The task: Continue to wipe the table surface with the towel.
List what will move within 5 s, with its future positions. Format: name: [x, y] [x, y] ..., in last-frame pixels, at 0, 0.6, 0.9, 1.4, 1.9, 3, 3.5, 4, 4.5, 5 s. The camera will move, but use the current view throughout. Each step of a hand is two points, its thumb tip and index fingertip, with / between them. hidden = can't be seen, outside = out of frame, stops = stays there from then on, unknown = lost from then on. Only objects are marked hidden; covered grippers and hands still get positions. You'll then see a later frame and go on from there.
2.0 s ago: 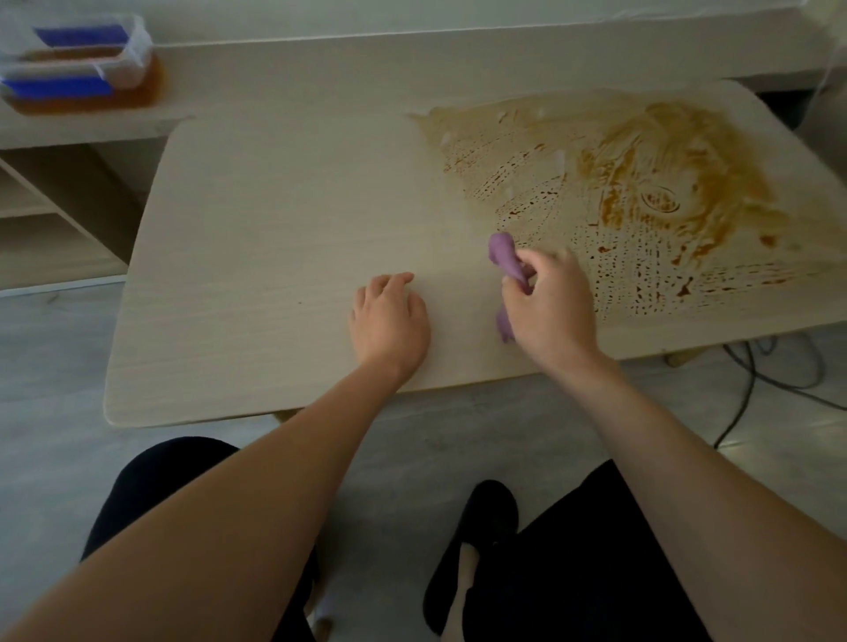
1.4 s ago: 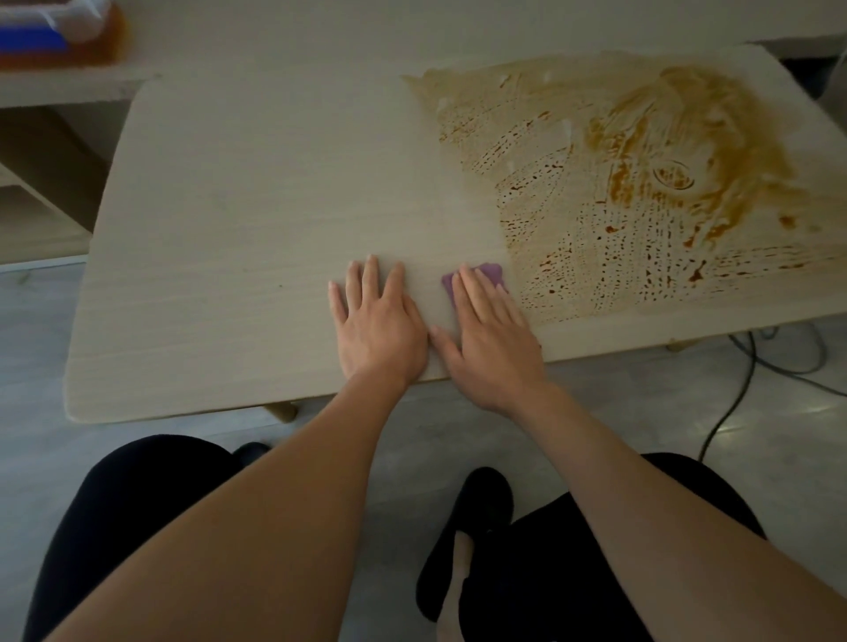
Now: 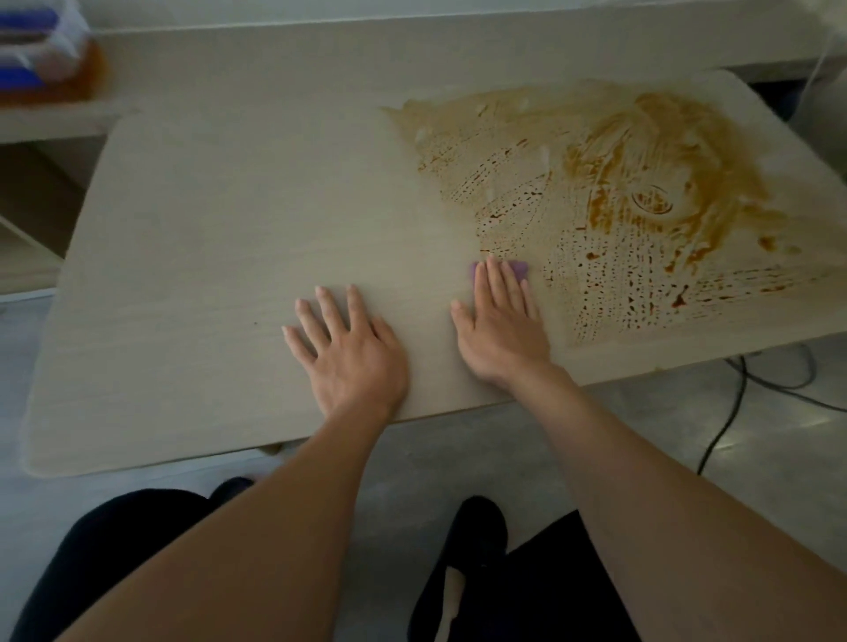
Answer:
purple towel: [502, 283] [532, 273] [457, 247] [518, 239] [454, 243] [457, 249] [490, 218] [436, 230] [503, 207] [428, 193]
left hand: [371, 318]/[344, 288] [368, 285]/[340, 252] [368, 285]/[341, 254] [368, 285]/[338, 252] [368, 285]/[337, 255] [366, 282]/[338, 253] [366, 283]/[339, 252] [366, 284]/[337, 253] [364, 232]/[335, 215] [366, 230]/[335, 214]
right hand: [458, 299]/[486, 260] [491, 285]/[521, 249] [419, 265]/[443, 230] [475, 247]/[509, 217] [423, 272]/[439, 230] [422, 275]/[442, 233] [448, 233]/[479, 202] [404, 258]/[421, 216] [474, 219]/[491, 190] [404, 212]/[413, 179]

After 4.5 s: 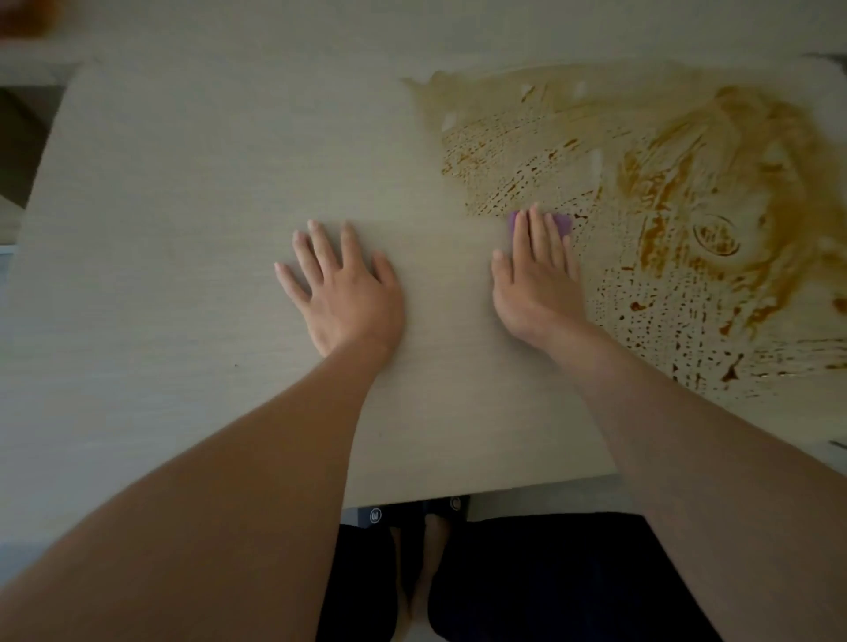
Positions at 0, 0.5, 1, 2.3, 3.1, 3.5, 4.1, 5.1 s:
purple towel: [540, 234] [451, 206] [533, 191] [421, 144] [393, 116] [518, 123] [396, 96] [420, 71]
right hand: [503, 246]/[528, 209] [420, 230]/[435, 185] [487, 198]/[525, 168] [386, 163]/[409, 125] [347, 142]/[378, 105] [469, 127]/[511, 105] [350, 115]/[382, 84] [376, 87]/[405, 60]

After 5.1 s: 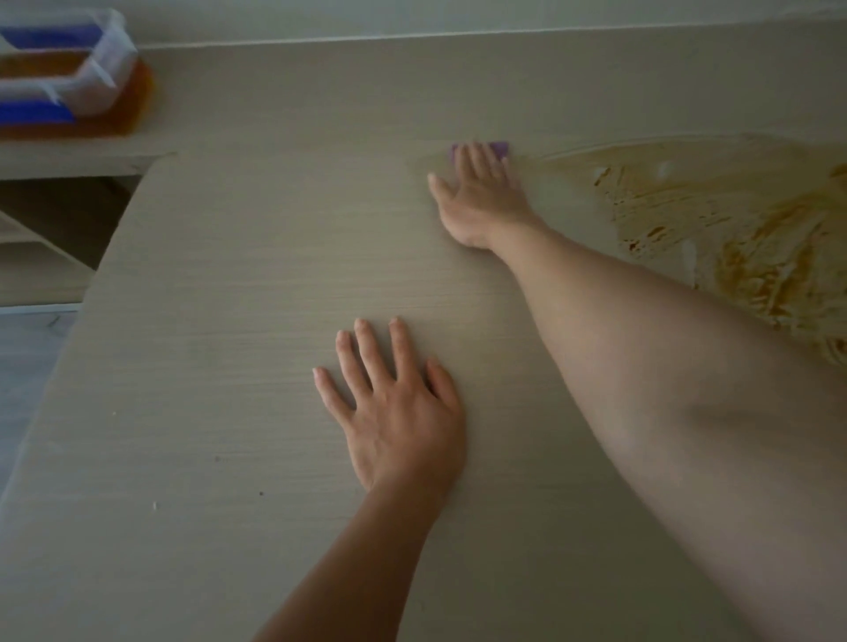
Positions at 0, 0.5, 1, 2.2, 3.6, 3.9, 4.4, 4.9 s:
purple towel: [482, 158] [471, 145] [483, 148] [603, 500] [666, 546] [665, 549] [658, 590] [656, 553]
left hand: [426, 358]/[388, 317] [425, 358]/[386, 316] [426, 361]/[387, 318] [443, 489]/[408, 438] [470, 525]/[422, 455] stops
right hand: [435, 175]/[466, 146] [422, 164]/[453, 136] [437, 164]/[470, 134] [541, 536]/[576, 455] [602, 576]/[635, 490] [655, 577]/[667, 572] [702, 594]/[688, 591] [584, 566]/[629, 487]

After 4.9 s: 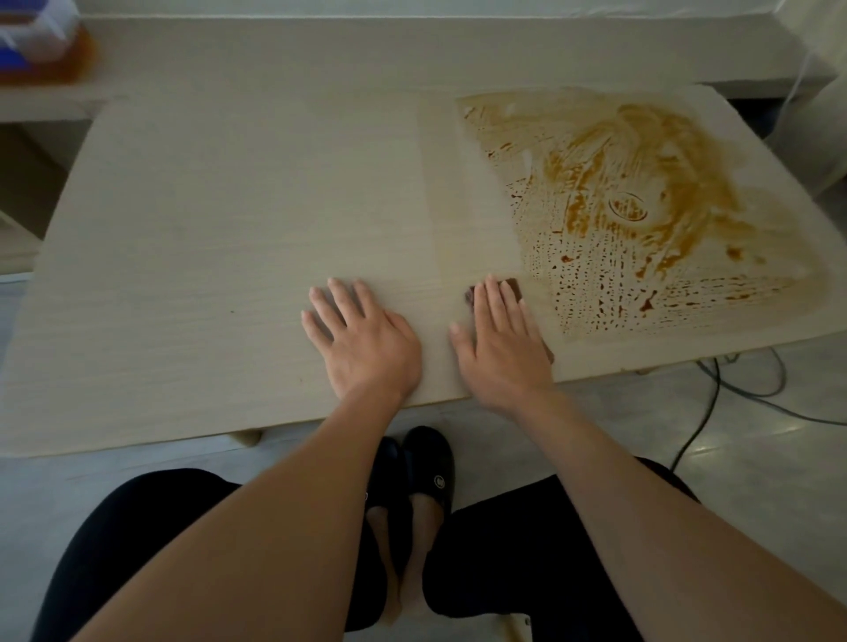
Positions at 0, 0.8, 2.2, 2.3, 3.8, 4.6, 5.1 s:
purple towel: [500, 310] [494, 284] [540, 266] [519, 252] [519, 232] [504, 239] [506, 194]
left hand: [384, 312]/[350, 282] [385, 312]/[361, 277] [383, 314]/[360, 280] [383, 314]/[361, 280] [387, 312]/[361, 277] [378, 300]/[352, 269] [371, 214]/[338, 193]
right hand: [457, 321]/[485, 281] [458, 279]/[477, 250] [503, 269]/[529, 240] [480, 251]/[508, 226] [490, 236]/[508, 210] [475, 241]/[489, 216] [474, 198]/[496, 177]

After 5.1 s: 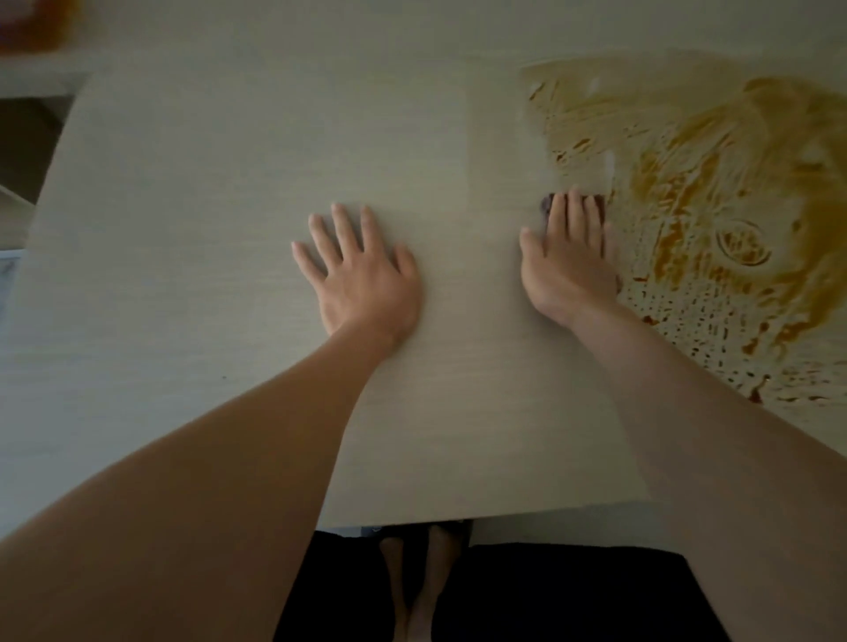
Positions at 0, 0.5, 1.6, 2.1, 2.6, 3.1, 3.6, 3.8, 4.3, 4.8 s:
purple towel: [576, 220] [511, 224] [594, 165] [463, 155] [580, 123] [450, 130] [573, 96] [534, 66] [335, 69] [515, 130]
right hand: [533, 226]/[565, 192] [474, 239]/[489, 198] [549, 165]/[584, 138] [419, 170]/[445, 132] [531, 121]/[570, 102] [406, 145]/[431, 110] [527, 95]/[564, 77] [490, 71]/[524, 53] [295, 87]/[315, 53] [470, 140]/[501, 111]

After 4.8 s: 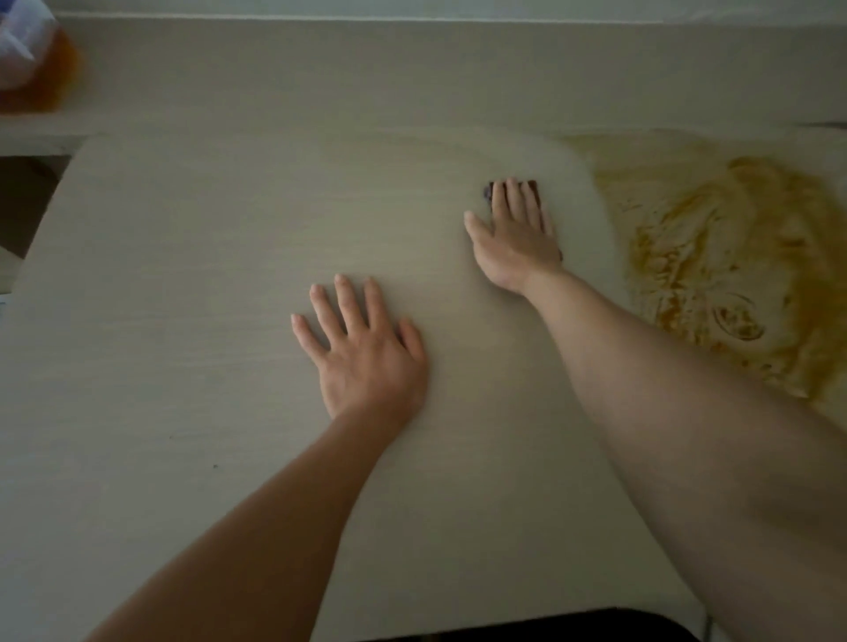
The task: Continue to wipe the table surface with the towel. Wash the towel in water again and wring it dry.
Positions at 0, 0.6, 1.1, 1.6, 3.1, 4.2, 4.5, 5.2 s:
purple towel: [516, 204] [523, 448] [511, 502] outside outside outside outside outside
left hand: [402, 319]/[364, 283] [398, 429]/[403, 391] [401, 548]/[427, 541] outside/[395, 640] outside outside outside outside
right hand: [473, 213]/[501, 183] [499, 462]/[509, 403] [525, 499]/[544, 482] [509, 588]/[510, 518] outside outside [1, 43]/[12, 56] [9, 18]/[27, 55]

